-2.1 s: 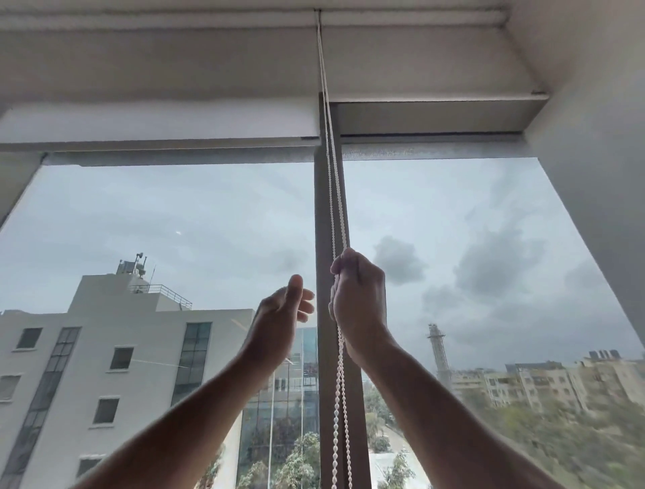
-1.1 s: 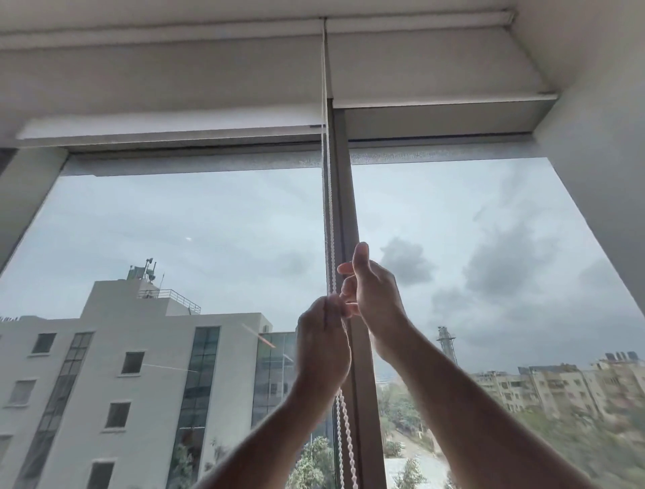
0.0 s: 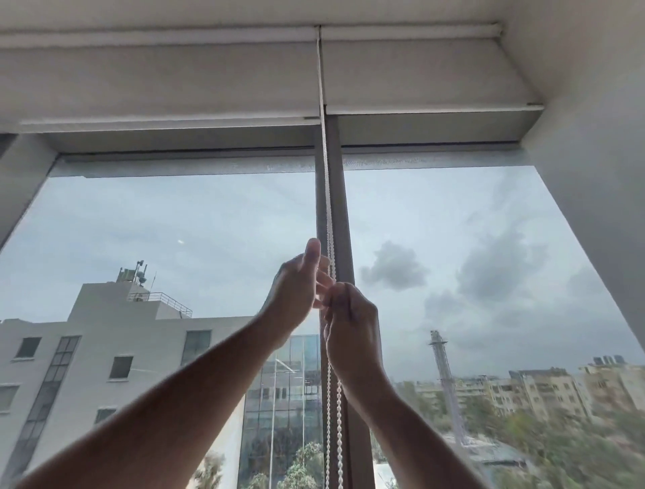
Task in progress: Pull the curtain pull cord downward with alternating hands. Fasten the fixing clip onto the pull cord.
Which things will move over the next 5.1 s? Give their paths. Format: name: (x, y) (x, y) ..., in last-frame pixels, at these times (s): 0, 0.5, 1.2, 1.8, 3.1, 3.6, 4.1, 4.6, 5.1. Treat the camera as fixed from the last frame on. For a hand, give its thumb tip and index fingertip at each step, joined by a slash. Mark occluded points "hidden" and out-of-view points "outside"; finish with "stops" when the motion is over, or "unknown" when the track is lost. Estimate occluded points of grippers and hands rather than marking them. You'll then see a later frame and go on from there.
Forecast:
white beaded pull cord: (332, 262) (325, 257) (319, 259) (320, 314) outside outside outside outside outside
grey roller blind: (163, 84) (156, 86) (138, 85) (173, 124) hidden hidden hidden hidden hidden
left hand: (313, 241)/(331, 267) (323, 244)/(343, 256) (318, 307)/(336, 340) (322, 355)/(342, 378) outside outside outside outside outside
right hand: (337, 290)/(323, 311) (336, 295)/(316, 330) (328, 284)/(309, 283) (320, 333)/(309, 334) outside outside outside outside outside

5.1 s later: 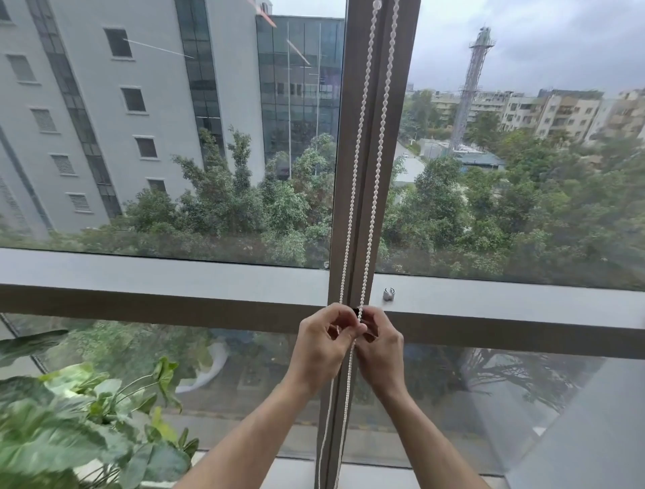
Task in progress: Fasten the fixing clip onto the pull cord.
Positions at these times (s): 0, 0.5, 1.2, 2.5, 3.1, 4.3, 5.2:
white beaded pull cord: (368, 247) (360, 254) (347, 251) (349, 262) (349, 260) (348, 263) (340, 261)
black cylindrical clip body: (358, 314) (357, 326) (346, 324) stops
small silver clip cap: (388, 294) (388, 294) (388, 294) (388, 294) (390, 295) (351, 305) (347, 310)
left hand: (362, 327)/(358, 324) (355, 324)/(357, 314) (362, 332)/(357, 296) (361, 334)/(359, 299) (360, 336)/(358, 302) (363, 335)/(362, 296) (357, 332)/(363, 307)
right hand: (352, 328)/(352, 314) (349, 329)/(347, 315) (344, 332)/(346, 315) (386, 297)/(385, 297) (382, 290)/(389, 290) (353, 313)/(358, 301) (354, 310)/(339, 293)

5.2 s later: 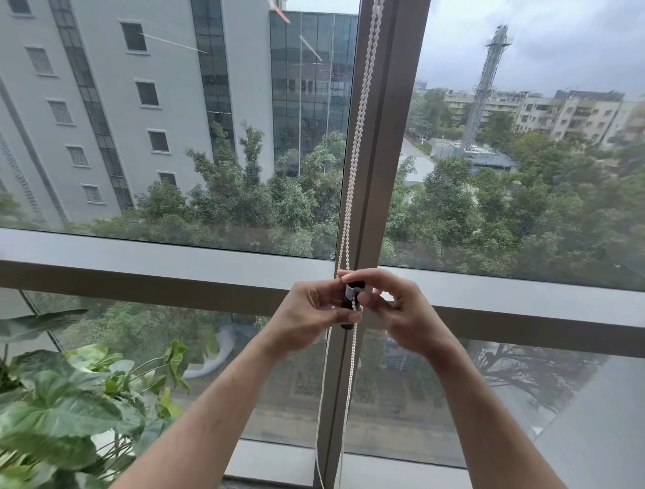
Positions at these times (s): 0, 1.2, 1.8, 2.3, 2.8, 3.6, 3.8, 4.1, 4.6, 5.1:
white beaded pull cord: (346, 247) (354, 246) (355, 249) (353, 254) (354, 264) (345, 283) (339, 288) (336, 298) (333, 323) (331, 373)
black cylindrical clip body: (351, 305) (352, 314) (347, 318) (347, 317) (343, 321) (347, 365) (344, 381) (342, 401) (343, 441) (338, 484)
small silver clip cap: (351, 292) (350, 302) (347, 306) (349, 301) (346, 307) (331, 362) (326, 378) (327, 396) (327, 434) (326, 479)
left hand: (359, 313)/(366, 291) (358, 322)/(350, 284) (355, 328)/(339, 299) (355, 327)/(355, 301) (350, 336)/(353, 308) (348, 333)/(351, 332) (340, 348)/(340, 348) (332, 367)/(334, 364) (331, 413)/(331, 413) (333, 444)/(334, 443)
right hand: (357, 293)/(344, 276) (359, 300)/(345, 285) (358, 306)/(343, 294) (348, 307)/(347, 275) (348, 326)/(334, 313) (342, 376)/(342, 359) (339, 396)/(339, 379) (339, 419)/(340, 406) (333, 464)/(331, 446) outside

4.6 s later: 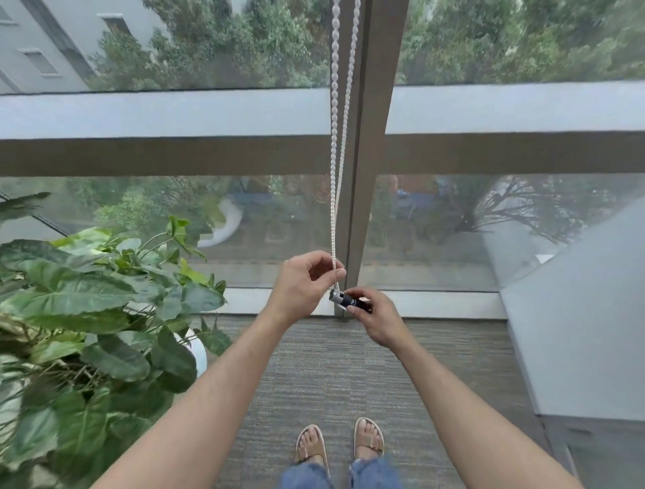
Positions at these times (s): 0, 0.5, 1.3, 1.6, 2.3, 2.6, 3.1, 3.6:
white beaded pull cord: (336, 171) (338, 231) (331, 280) (333, 292) (339, 302) (338, 284) (346, 206) (374, 22)
black cylindrical clip body: (355, 303) (353, 332) (338, 358) (338, 357) (333, 357) (335, 351) (335, 351) hidden
small silver clip cap: (337, 297) (341, 329) (335, 354) (335, 353) (334, 355) (335, 349) (335, 349) hidden
left hand: (341, 272)/(341, 272) (347, 297)/(347, 297) (338, 318)/(339, 316) (340, 324)/(341, 322) (342, 333)/(342, 333) (345, 320)/(345, 323) (351, 268)/(352, 266) (370, 164)/(373, 143)
right hand: (348, 312)/(345, 297) (348, 341)/(346, 329) (338, 366)/(338, 359) (336, 364)/(337, 357) (331, 359)/(335, 348) (325, 338)/(325, 333) (321, 286)/(321, 274) (348, 171)/(359, 115)

